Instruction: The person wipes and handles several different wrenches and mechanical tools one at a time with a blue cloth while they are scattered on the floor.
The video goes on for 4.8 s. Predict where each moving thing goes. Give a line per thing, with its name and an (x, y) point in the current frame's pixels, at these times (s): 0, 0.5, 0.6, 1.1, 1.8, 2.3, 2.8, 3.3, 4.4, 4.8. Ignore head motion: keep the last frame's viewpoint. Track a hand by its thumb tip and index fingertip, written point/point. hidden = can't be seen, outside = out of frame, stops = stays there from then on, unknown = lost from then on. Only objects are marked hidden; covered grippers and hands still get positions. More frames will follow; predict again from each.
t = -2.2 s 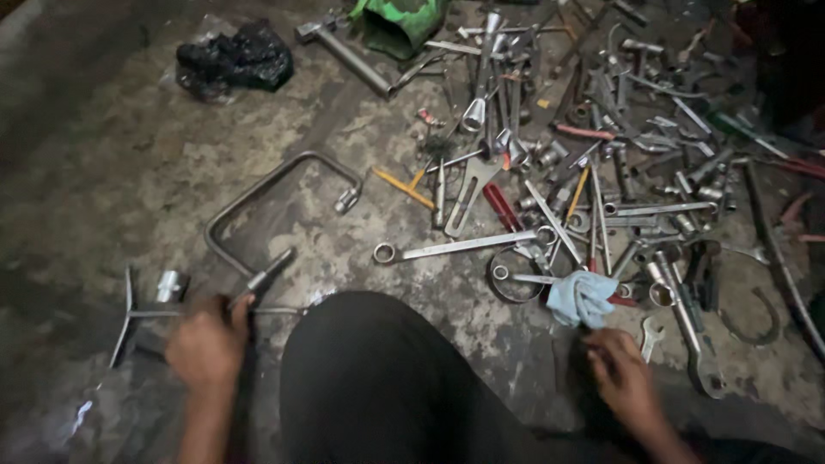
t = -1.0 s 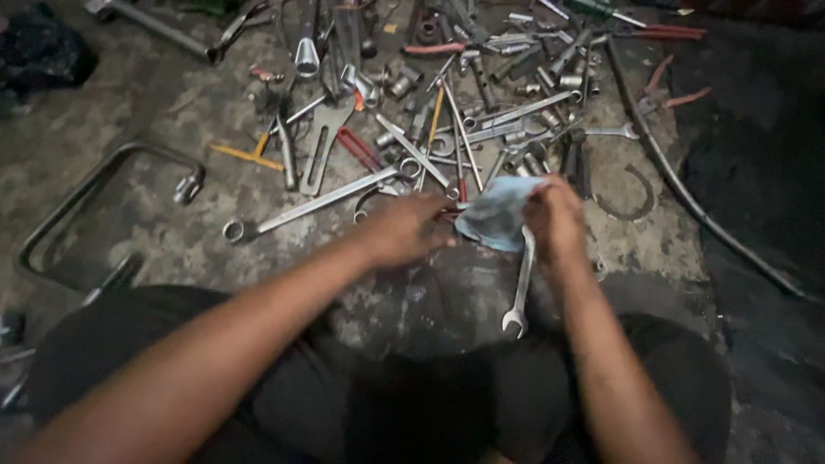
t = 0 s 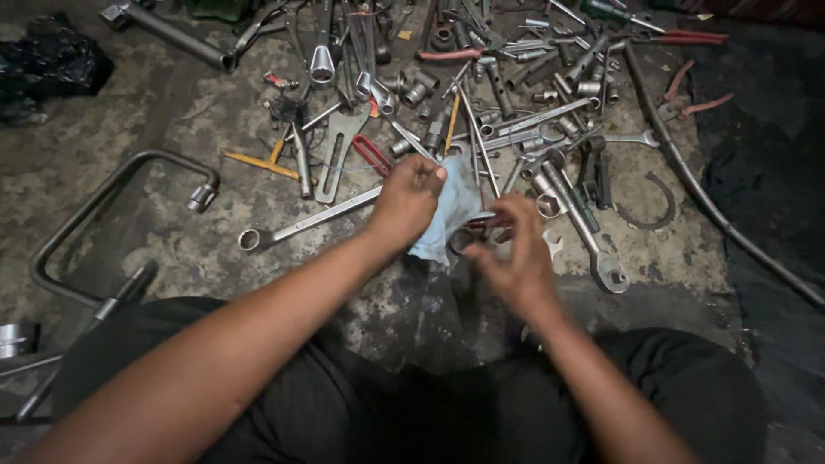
light blue cloth: (446, 209) (472, 243) (476, 256) (474, 245) (515, 222) (576, 197) (535, 219) (526, 210) (554, 197) (518, 207)
medium steel ring spanner: (442, 218) (442, 218) (442, 218) (442, 218) (442, 218) (450, 211) (497, 154) (522, 178) (537, 188) (517, 176)
left hand: (445, 170)/(438, 173) (452, 200)/(437, 193) (478, 229)/(469, 192) (442, 202)/(462, 191) (513, 345)/(557, 330) (397, 224)/(399, 215) (471, 204)/(461, 198) (502, 225)/(501, 220) (517, 230)/(506, 226) (505, 221)/(498, 218)
right hand: (467, 240)/(495, 198) (494, 221)/(492, 217) (500, 216)/(498, 213) (502, 213)/(493, 216) (521, 207)/(502, 197) (590, 179)/(571, 172) (562, 195)/(549, 190) (514, 209)/(513, 199) (557, 186)/(551, 182) (517, 212)/(514, 196)

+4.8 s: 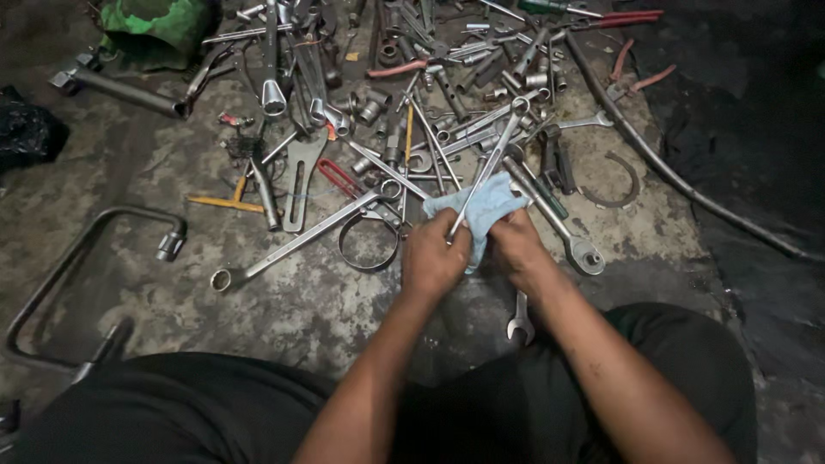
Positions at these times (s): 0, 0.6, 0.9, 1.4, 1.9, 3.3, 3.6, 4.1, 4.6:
light blue cloth: (480, 210) (501, 203) (534, 188) (585, 180) (550, 186) (497, 210) (567, 185) (497, 204) (499, 201)
medium steel ring spanner: (481, 179) (502, 173) (527, 190) (548, 211) (529, 204) (520, 172) (533, 191) (501, 179) (486, 145)
left hand: (465, 226)/(459, 224) (486, 233)/(475, 235) (499, 247)/(485, 247) (506, 261)/(493, 257) (495, 259)/(485, 257) (448, 223)/(458, 213) (458, 231)/(472, 215) (469, 219)/(479, 211) (473, 225)/(467, 200)
right hand: (477, 216)/(473, 200) (498, 197)/(494, 193) (543, 175)/(540, 179) (607, 156)/(600, 164) (572, 165)/(564, 162) (507, 190)/(498, 190) (574, 172)/(566, 168) (493, 222)/(485, 209) (486, 215)/(485, 200)

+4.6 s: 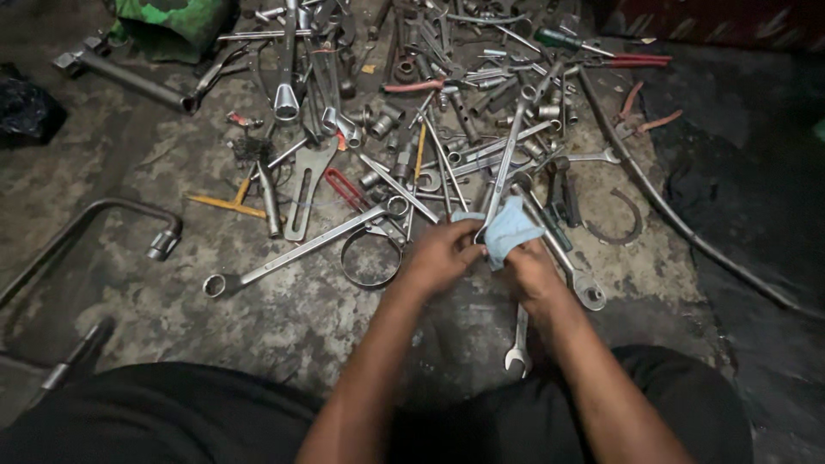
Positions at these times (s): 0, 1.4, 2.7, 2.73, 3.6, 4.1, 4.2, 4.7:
light blue cloth: (508, 229) (463, 303) (494, 249) (494, 250) (459, 251) (476, 236) (483, 235) (492, 260)
medium steel ring spanner: (503, 174) (402, 199) (392, 199) (392, 200) (395, 213) (385, 219) (391, 217) (371, 182)
left hand: (483, 252)/(479, 227) (429, 212)/(436, 215) (414, 203)/(424, 206) (413, 202)/(424, 205) (406, 198)/(422, 189) (418, 204)/(417, 207) (419, 202)/(421, 204) (409, 181)/(421, 182)
right hand: (495, 242)/(494, 227) (447, 273)/(436, 278) (504, 230)/(494, 222) (505, 230)/(495, 222) (493, 236)/(479, 260) (466, 263)/(467, 247) (472, 255)/(471, 245) (533, 234)/(501, 225)

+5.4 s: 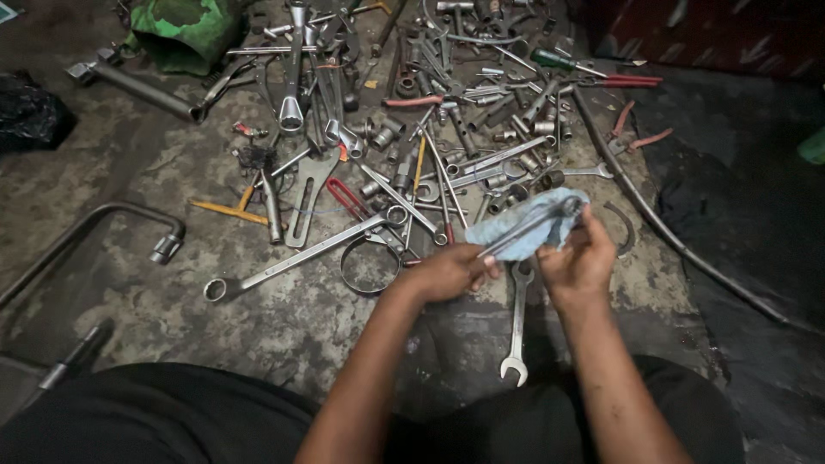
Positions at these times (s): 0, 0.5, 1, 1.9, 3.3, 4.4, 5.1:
light blue cloth: (528, 224) (532, 234) (540, 213) (537, 215) (491, 259) (526, 237) (539, 231)
medium steel ring spanner: (498, 245) (480, 246) (502, 257) (477, 250) (96, 275) (98, 310) (98, 310)
long steel ring spanner: (307, 253) (307, 253) (307, 253) (307, 253) (307, 253) (318, 257) (469, 259)
left hand: (489, 262)/(489, 280) (472, 257)/(466, 258) (497, 264)/(505, 287) (472, 249)/(465, 281) (46, 270)/(15, 275) (268, 284)/(256, 269) (477, 297)/(456, 323)
right hand: (583, 211)/(566, 202) (564, 209)/(554, 204) (585, 206)/(574, 190) (526, 245)/(529, 225) (518, 239)/(526, 237) (557, 225)/(557, 213) (581, 219)/(562, 200)

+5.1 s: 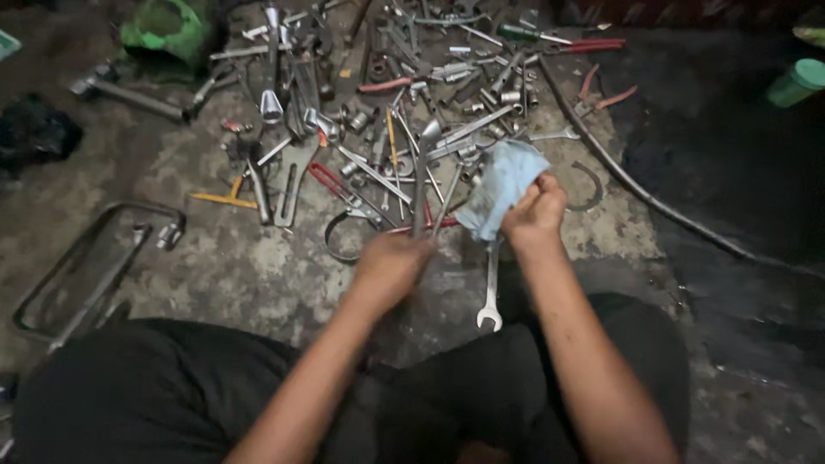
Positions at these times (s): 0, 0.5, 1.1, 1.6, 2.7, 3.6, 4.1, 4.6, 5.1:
light blue cloth: (501, 187) (497, 188) (488, 197) (462, 194) (513, 305) (443, 168) (528, 207) (569, 185) (496, 233)
long steel ring spanner: (420, 206) (481, 242) (433, 222) (420, 205) (416, 209) (416, 209) (416, 209) (423, 217) (416, 205)
left hand: (434, 243)/(419, 269) (505, 281)/(482, 307) (439, 273)/(427, 282) (449, 250)/(436, 229) (512, 314)/(518, 308) (462, 204)/(466, 177) (488, 258)/(523, 218) (426, 271)/(419, 258) (424, 246)/(415, 242)
right hand: (538, 171)/(519, 155) (537, 171)/(514, 159) (511, 174)/(506, 159) (481, 175)/(479, 154) (562, 181)/(549, 181) (471, 195)/(460, 195) (543, 182)/(513, 173) (581, 165)/(563, 162) (500, 205)/(487, 204)

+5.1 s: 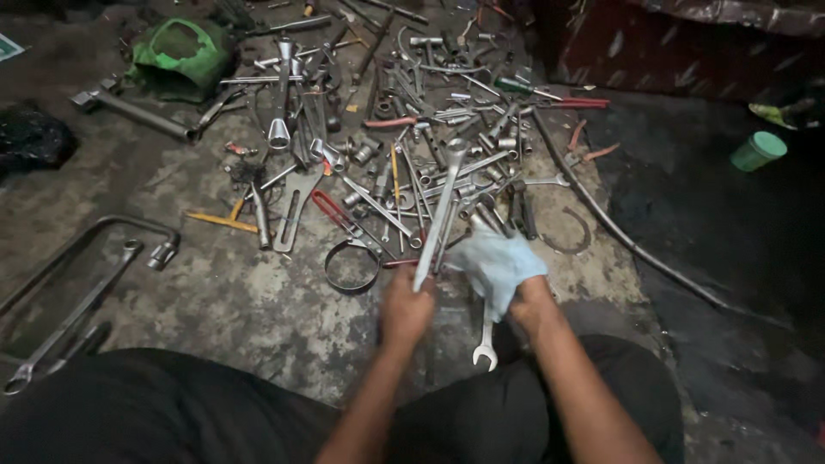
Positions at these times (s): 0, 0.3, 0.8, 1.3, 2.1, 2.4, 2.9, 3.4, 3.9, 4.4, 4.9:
light blue cloth: (498, 266) (480, 261) (541, 215) (480, 237) (537, 207) (577, 204) (590, 208) (578, 194) (610, 189) (600, 205) (580, 205)
long steel ring spanner: (434, 235) (473, 233) (511, 222) (491, 186) (490, 199) (498, 210) (504, 207) (489, 201) (503, 198) (524, 220) (467, 192)
left hand: (428, 275)/(417, 271) (457, 293)/(447, 266) (471, 279)/(469, 262) (458, 260)/(452, 247) (474, 258)/(468, 245) (480, 266)/(469, 263) (480, 268)/(470, 263) (469, 262)/(464, 248) (484, 264)/(482, 280) (495, 273)/(485, 291) (417, 226)/(407, 217)
right hand: (502, 238)/(489, 237) (471, 246)/(464, 243) (548, 203)/(544, 202) (462, 226)/(456, 228) (541, 191)/(537, 192) (586, 183)/(582, 176) (591, 187)/(586, 180) (600, 180)/(590, 169) (606, 170)/(613, 155) (588, 178)/(601, 170) (583, 175)/(562, 181)

